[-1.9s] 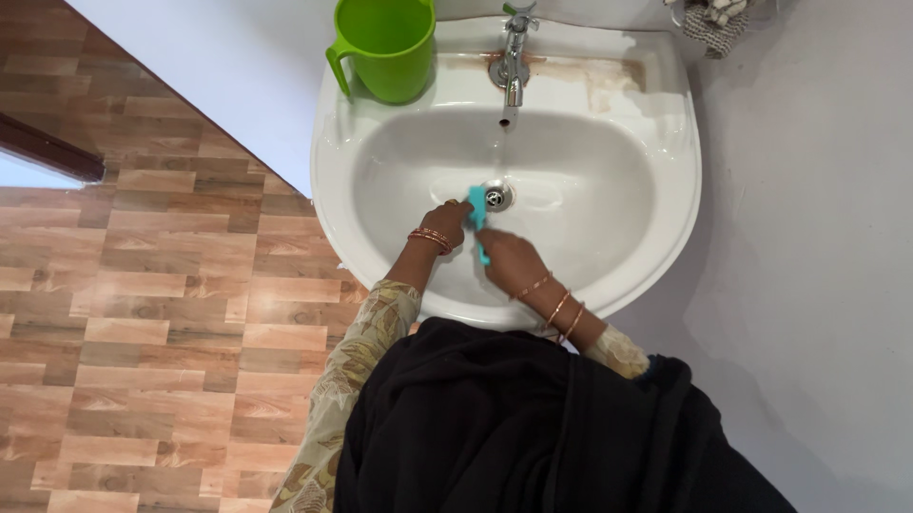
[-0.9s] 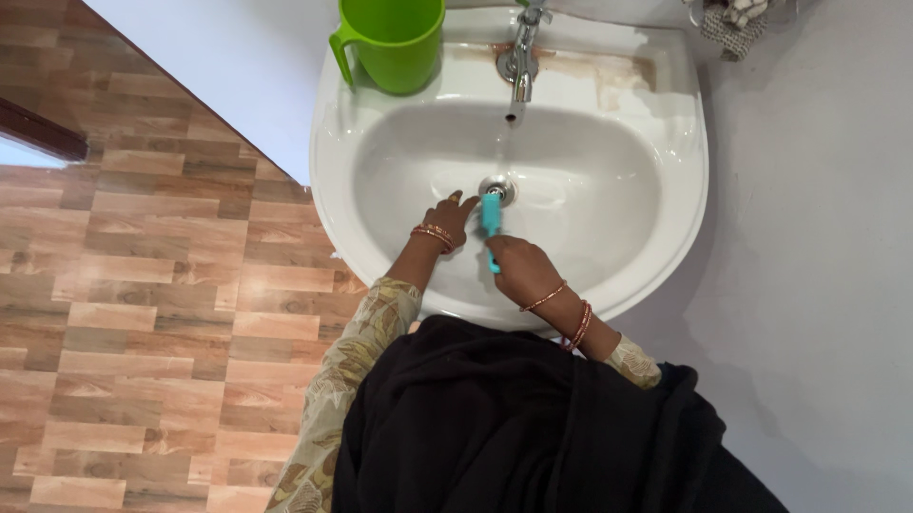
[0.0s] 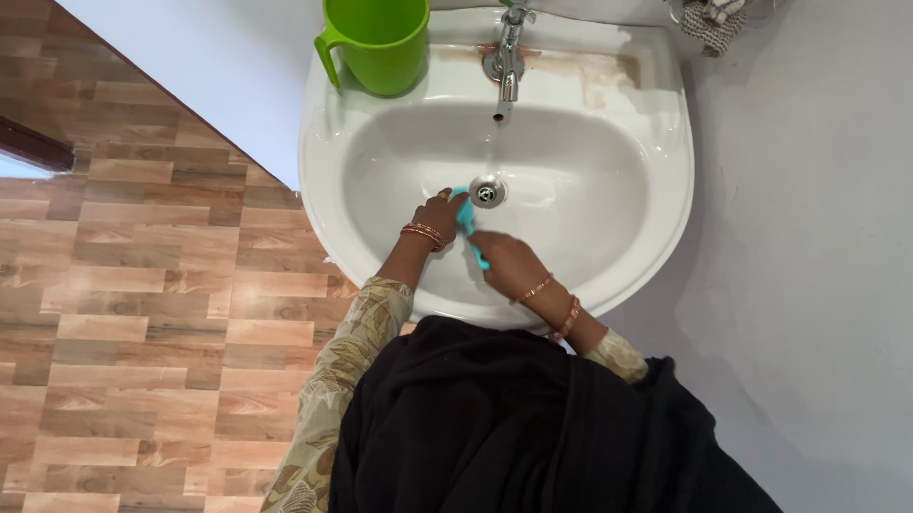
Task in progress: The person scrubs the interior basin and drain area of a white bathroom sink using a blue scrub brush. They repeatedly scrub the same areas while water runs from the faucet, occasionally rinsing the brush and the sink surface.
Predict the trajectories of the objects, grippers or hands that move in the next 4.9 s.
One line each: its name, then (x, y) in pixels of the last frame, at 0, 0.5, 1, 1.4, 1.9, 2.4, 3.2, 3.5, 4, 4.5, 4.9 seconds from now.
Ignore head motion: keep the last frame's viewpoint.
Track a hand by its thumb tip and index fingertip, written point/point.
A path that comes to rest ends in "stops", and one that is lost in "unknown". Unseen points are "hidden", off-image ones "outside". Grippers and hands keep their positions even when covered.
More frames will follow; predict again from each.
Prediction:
blue scrub brush: (469, 228) (498, 215) (488, 233) (486, 236) (480, 224) (500, 220) (493, 227) (490, 215) (488, 242) (469, 232) (496, 217)
left hand: (448, 226)/(464, 194) (445, 228)/(465, 194) (447, 230)/(466, 199) (455, 225)/(468, 193) (451, 222)/(468, 197) (451, 224)/(467, 198) (450, 228)/(468, 196) (453, 229)/(471, 197) (458, 209)/(466, 192) (457, 205)/(465, 187) (448, 216)/(455, 189)
right hand: (489, 261)/(472, 243) (495, 247)/(487, 231) (499, 267)/(488, 251) (499, 270)/(487, 252) (497, 259)/(481, 236) (505, 251)/(493, 231) (500, 263)/(491, 243) (492, 247)/(481, 226) (496, 281)/(487, 257) (493, 270)/(476, 245) (512, 256)/(497, 231)

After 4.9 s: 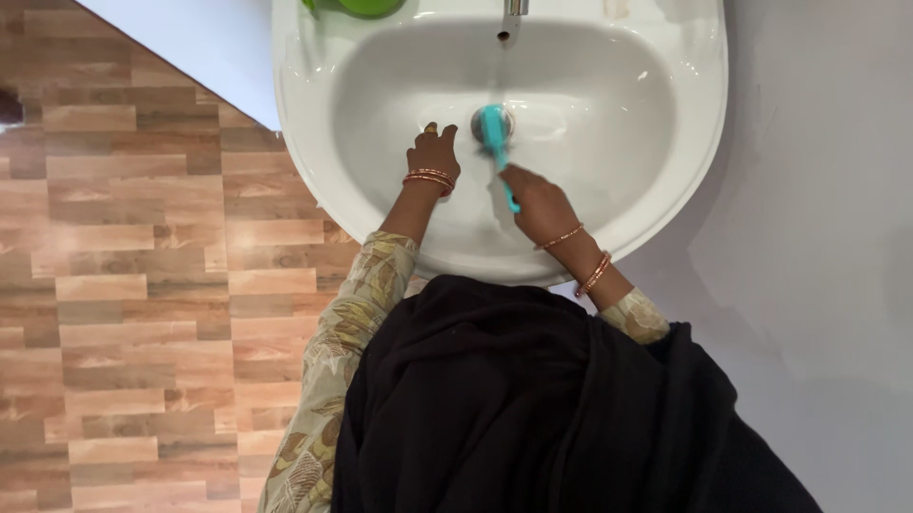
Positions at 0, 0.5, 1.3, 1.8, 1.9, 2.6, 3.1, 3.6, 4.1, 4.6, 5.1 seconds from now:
blue scrub brush: (501, 158) (505, 169) (516, 177) (511, 211) (512, 192) (532, 196) (514, 181) (497, 157) (507, 164) (498, 172) (499, 161)
left hand: (445, 158)/(450, 126) (445, 166)/(455, 128) (443, 167)/(455, 135) (443, 175)/(457, 150) (443, 177)/(457, 152) (448, 175)/(462, 152) (446, 173)/(460, 150) (447, 172)/(464, 146) (451, 167)/(464, 124) (459, 163)/(463, 117) (460, 166)/(467, 127)
right hand: (520, 201)/(502, 175) (522, 215)/(505, 188) (534, 213)/(517, 194) (558, 243)/(526, 220) (553, 224)/(521, 201) (574, 212)/(548, 201) (549, 195)/(520, 181) (524, 192)/(499, 165) (522, 200)/(506, 181) (519, 210)/(502, 191) (523, 200)/(506, 179)

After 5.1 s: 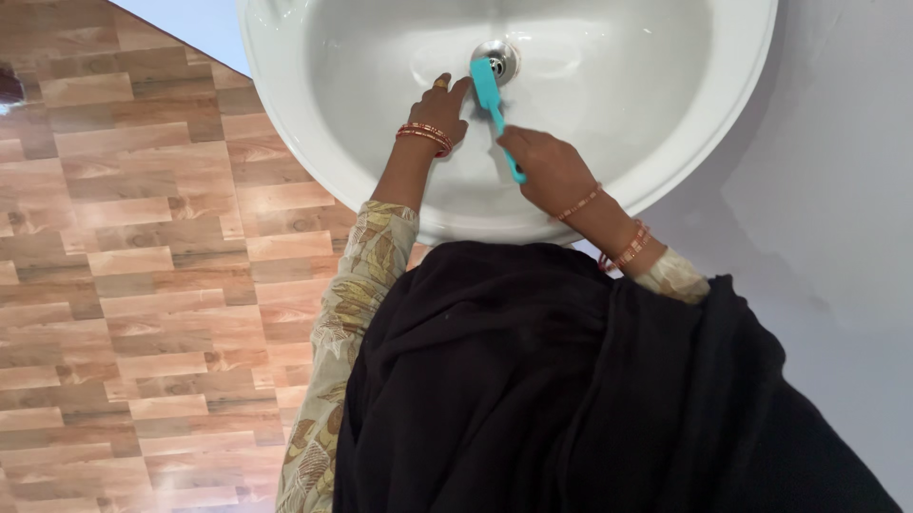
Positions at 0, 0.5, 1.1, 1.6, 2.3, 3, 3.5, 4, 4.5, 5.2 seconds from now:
blue scrub brush: (498, 120) (526, 97) (501, 118) (506, 107) (496, 140) (515, 141) (518, 117) (527, 125) (541, 116) (513, 110)
left hand: (460, 125)/(464, 79) (457, 126)/(468, 78) (459, 133)/(469, 80) (455, 130)/(474, 83) (470, 129)/(474, 87) (463, 136)/(468, 90) (470, 133)/(470, 86) (473, 140)/(472, 87) stops
right hand: (527, 163)/(506, 140) (532, 150)/(517, 125) (527, 160)/(509, 137) (525, 157)/(506, 135) (529, 179)/(505, 151) (551, 173)/(525, 151) (543, 156)/(521, 134) (553, 162)/(535, 141) (562, 155)/(542, 134) (539, 144)/(518, 123)

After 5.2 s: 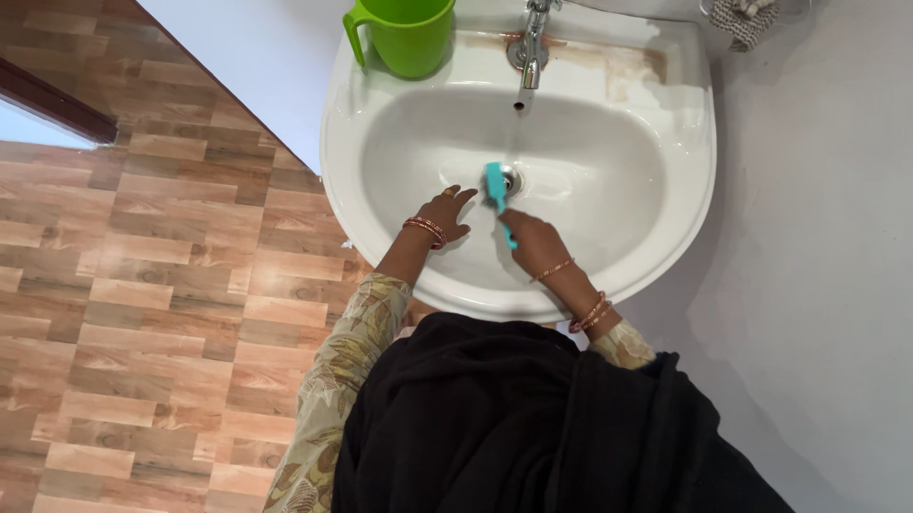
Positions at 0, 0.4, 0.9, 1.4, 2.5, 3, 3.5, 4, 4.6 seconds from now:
blue scrub brush: (501, 205) (514, 200) (499, 210) (501, 221) (526, 199) (514, 198) (519, 197) (506, 215) (505, 199)
right hand: (517, 236)/(503, 217) (521, 232)/(509, 213) (518, 243)/(502, 223) (521, 251)/(506, 231) (531, 237)/(522, 221) (523, 234)/(510, 216) (518, 233)/(507, 215) (516, 246)/(505, 229) (508, 237)/(498, 221)

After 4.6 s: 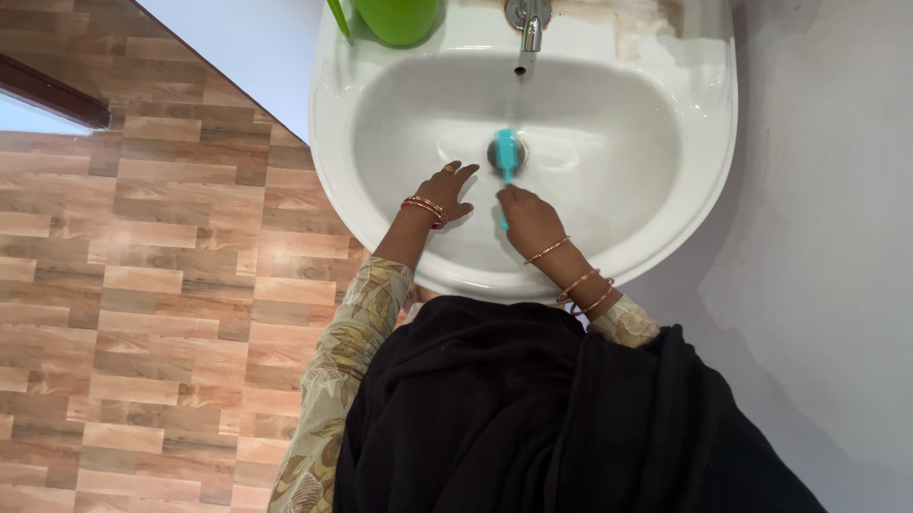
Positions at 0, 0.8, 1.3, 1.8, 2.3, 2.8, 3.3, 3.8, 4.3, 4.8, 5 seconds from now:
blue scrub brush: (506, 178) (526, 179) (514, 196) (496, 199) (506, 185) (527, 186) (504, 198) (491, 197) (506, 187) (521, 189) (486, 201)
right hand: (511, 218)/(500, 203) (520, 217)/(510, 204) (523, 229)/(512, 213) (515, 234)/(501, 217) (513, 225)/(502, 209) (520, 221)/(513, 210) (514, 233)/(502, 215) (505, 231)/(494, 218) (509, 224)/(499, 212) (516, 222)/(510, 212) (506, 235)/(493, 219)

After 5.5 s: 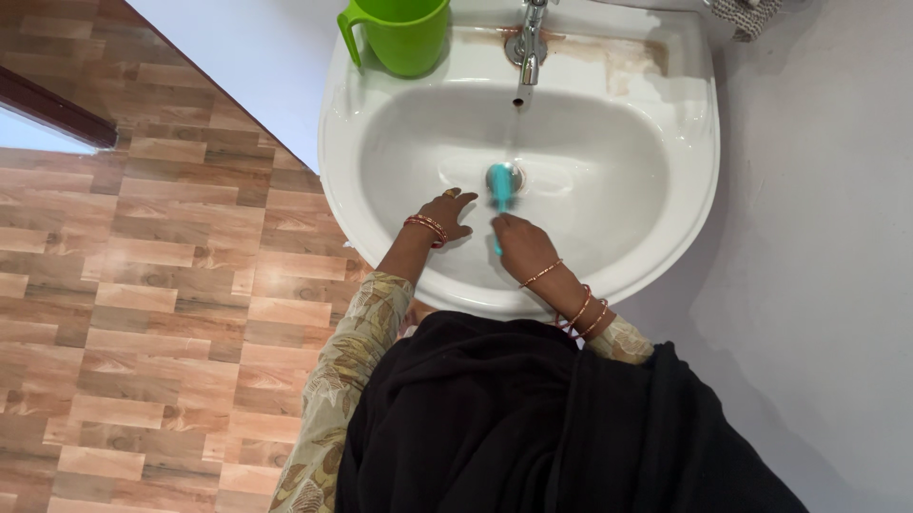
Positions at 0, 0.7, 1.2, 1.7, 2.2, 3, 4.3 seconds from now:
blue scrub brush: (502, 208) (488, 218) (505, 206) (518, 222) (489, 238) (485, 189) (487, 195)
left hand: (469, 233)/(474, 194) (470, 233)/(476, 194) (468, 232)/(473, 193) (464, 230)/(472, 194) (467, 235)/(481, 200) (485, 217)/(494, 183) (496, 217)/(489, 203)
right hand: (505, 245)/(495, 230) (505, 252)/(493, 237) (510, 242)/(500, 226) (523, 264)/(510, 241) (515, 275)/(498, 249) (485, 222)/(488, 188) (531, 223)/(529, 210)

